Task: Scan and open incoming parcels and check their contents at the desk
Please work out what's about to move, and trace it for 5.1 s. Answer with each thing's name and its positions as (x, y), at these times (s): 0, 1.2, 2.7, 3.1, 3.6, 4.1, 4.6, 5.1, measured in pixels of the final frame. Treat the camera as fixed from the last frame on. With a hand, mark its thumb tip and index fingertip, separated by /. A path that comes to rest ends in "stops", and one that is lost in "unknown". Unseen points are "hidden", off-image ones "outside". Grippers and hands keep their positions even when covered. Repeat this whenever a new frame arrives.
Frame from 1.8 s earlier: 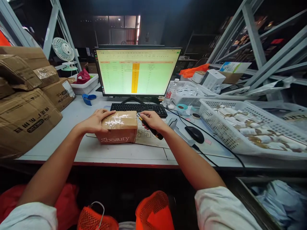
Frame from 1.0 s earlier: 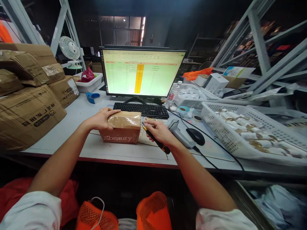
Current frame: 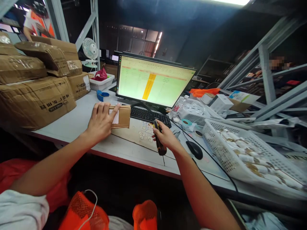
small taped cardboard parcel: (117, 117) (111, 123) (114, 128) (107, 129) (110, 128) (122, 131) (123, 131) (115, 131)
black and yellow utility knife: (159, 139) (132, 148) (142, 131) (143, 130) (144, 129) (149, 123) (154, 132) (153, 143)
left hand: (108, 123)/(118, 105) (106, 130)/(113, 113) (104, 143)/(100, 116) (102, 144)/(99, 117) (97, 142)/(92, 117) (108, 143)/(106, 117) (108, 141)/(105, 117) (106, 138)/(94, 115)
right hand: (153, 129)/(153, 120) (127, 140)/(124, 130) (133, 129)/(120, 120) (119, 129)/(105, 122) (145, 131)/(134, 126) (142, 122)/(135, 119) (154, 132)/(147, 129) (151, 143)/(151, 136)

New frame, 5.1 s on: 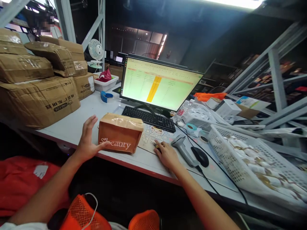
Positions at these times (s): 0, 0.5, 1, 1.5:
left hand: (110, 140)/(100, 116) (123, 134)/(123, 125) (122, 133)/(121, 129) (125, 140)/(123, 131)
right hand: (155, 146)/(155, 139) (126, 123)/(124, 117) (123, 128)/(122, 119) (128, 113)/(131, 121)

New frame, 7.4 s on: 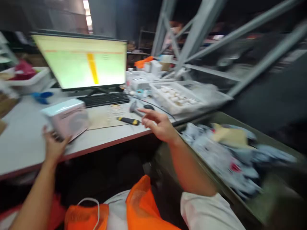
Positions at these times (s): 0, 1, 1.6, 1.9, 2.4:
white Sbeauty product box: hidden (89, 133) (90, 133) (62, 127) (60, 123)
grey handheld barcode scanner: (136, 109) (129, 103) (125, 105) (134, 109) (133, 106)
right hand: (144, 123)/(137, 113) (124, 108)/(129, 109) (123, 109)/(125, 109) (132, 111)/(135, 109) (115, 107)/(114, 101)

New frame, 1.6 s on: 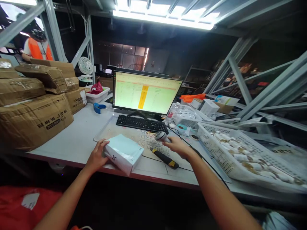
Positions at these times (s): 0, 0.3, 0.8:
white Sbeauty product box: (123, 154) (106, 138) (106, 134)
grey handheld barcode scanner: (166, 139) (173, 147) (173, 142)
left hand: (108, 154)/(108, 142) (101, 147)/(89, 138) (100, 143)/(88, 138)
right hand: (163, 143)/(164, 144) (171, 148)/(175, 147) (152, 136)/(153, 129)

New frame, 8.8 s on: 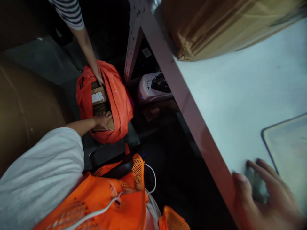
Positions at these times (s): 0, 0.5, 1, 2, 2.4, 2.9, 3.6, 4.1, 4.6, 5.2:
larger cardboard parcel with white slogan: (104, 120) (143, 158) hidden hidden hidden outside outside outside outside outside
right hand: (233, 171)/(250, 157) (252, 191)/(256, 168) unknown

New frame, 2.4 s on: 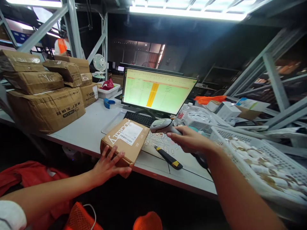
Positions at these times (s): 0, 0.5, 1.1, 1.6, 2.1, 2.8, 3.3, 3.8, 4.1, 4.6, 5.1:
black and yellow utility knife: (168, 158) (168, 158) (168, 158) (168, 158) (168, 158) (149, 138) (145, 146) (151, 159) (157, 158) (151, 151) (148, 163)
grey handheld barcode scanner: (168, 128) (182, 150) (184, 155) stops
larger cardboard parcel with white slogan: (125, 142) (116, 132) (116, 130) (118, 131) (115, 129) (115, 130) (116, 132) (115, 132) (124, 133) stops
left hand: (122, 169)/(132, 170) (103, 141)/(90, 118) (91, 129)/(95, 121) (96, 123)/(98, 120) (107, 115)/(106, 109) (109, 112)/(110, 109) (109, 113)/(111, 110) (93, 126)/(89, 122) (127, 163)/(127, 146) (124, 134)/(125, 124) (126, 134)/(125, 125)
right hand: (164, 134)/(173, 139) (179, 153)/(185, 151) (167, 131)/(165, 127) (162, 131)/(162, 126) (159, 140)/(160, 136) (145, 128)/(142, 126) (141, 132)/(137, 129) (148, 144)/(147, 140) (155, 145)/(155, 140) (147, 139)/(148, 132) (145, 150)/(145, 141)

